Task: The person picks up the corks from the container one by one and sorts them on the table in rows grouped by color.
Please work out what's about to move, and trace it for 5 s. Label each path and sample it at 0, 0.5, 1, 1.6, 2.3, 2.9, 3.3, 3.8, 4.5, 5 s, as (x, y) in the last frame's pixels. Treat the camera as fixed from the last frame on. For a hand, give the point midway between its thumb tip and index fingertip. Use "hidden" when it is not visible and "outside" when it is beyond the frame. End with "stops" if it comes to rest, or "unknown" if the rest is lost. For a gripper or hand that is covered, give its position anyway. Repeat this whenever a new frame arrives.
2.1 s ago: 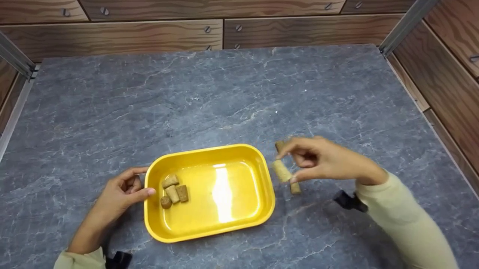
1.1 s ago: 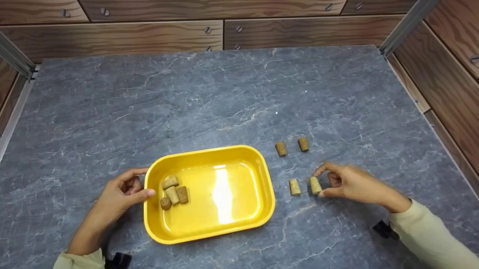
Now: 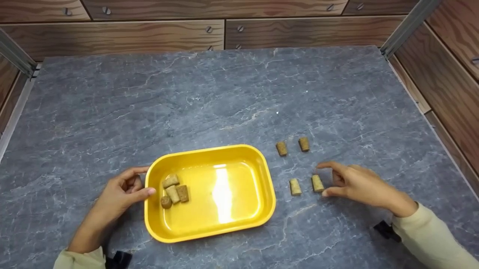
dark brown cork: (183, 194) (183, 194) (183, 194) (183, 194) (183, 194) (183, 194) (182, 193) (182, 193) (191, 161) (226, 130)
right hand: (322, 183) (323, 166) (299, 157) (233, 155) (185, 172) (187, 187) (191, 195) (193, 198) (201, 167) (237, 136)

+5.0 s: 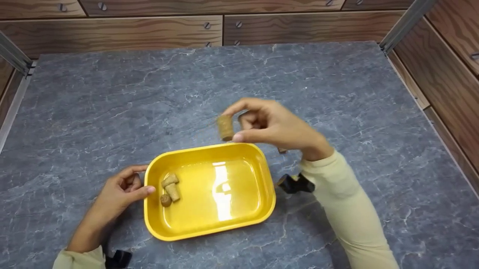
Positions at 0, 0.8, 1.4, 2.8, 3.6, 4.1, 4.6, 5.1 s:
dark brown cork: (225, 127) (318, 111) (329, 132) (324, 137) stops
right hand: (237, 133) (324, 117) (334, 136) (329, 137) (319, 121) (260, 138) (203, 155) (180, 179)

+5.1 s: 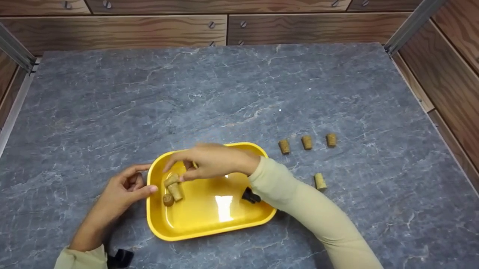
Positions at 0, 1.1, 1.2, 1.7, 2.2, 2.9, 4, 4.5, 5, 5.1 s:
dark brown cork: (168, 200) (168, 200) (169, 200) (172, 189) (206, 166) (305, 137) (349, 135) stops
right hand: (183, 179) (177, 203) (178, 204) (184, 192) (216, 170) (318, 142) (355, 140) (352, 141) stops

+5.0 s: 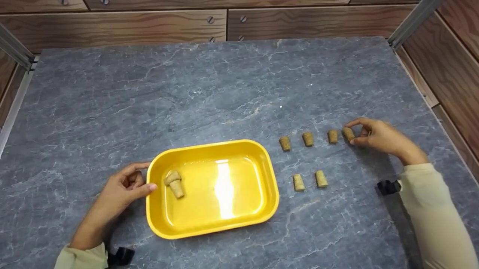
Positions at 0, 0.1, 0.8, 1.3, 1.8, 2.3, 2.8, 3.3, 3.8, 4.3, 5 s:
right hand: (352, 138) (354, 139) (354, 139) (353, 125) (333, 130) (275, 139) (222, 149) (190, 162) (192, 181) (189, 185) (195, 188)

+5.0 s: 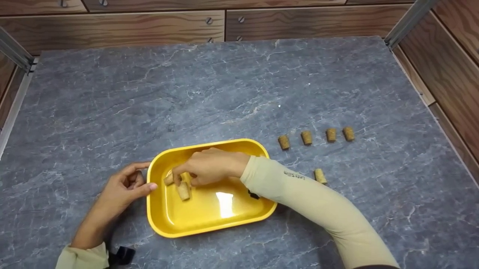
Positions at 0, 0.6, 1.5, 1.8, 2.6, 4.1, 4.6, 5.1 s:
light tan cork: (183, 191) (183, 195) (187, 194) (186, 197) (190, 200) (198, 181) (269, 158) (327, 150)
right hand: (195, 187) (191, 193) (201, 195) (195, 200) (198, 203) (210, 185) (275, 164) (332, 155)

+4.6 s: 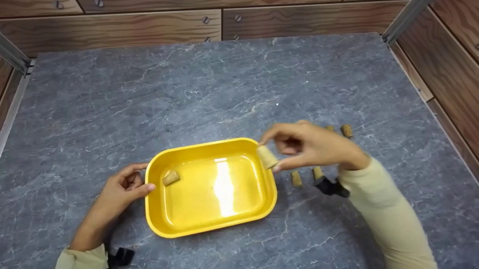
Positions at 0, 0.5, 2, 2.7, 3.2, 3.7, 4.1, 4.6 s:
light tan cork: (266, 156) (325, 147) (343, 168) (342, 169) (341, 169) (341, 169) hidden hidden
right hand: (273, 162) (330, 153) (345, 172) (345, 172) (356, 144) (320, 120) (279, 121) (227, 129)

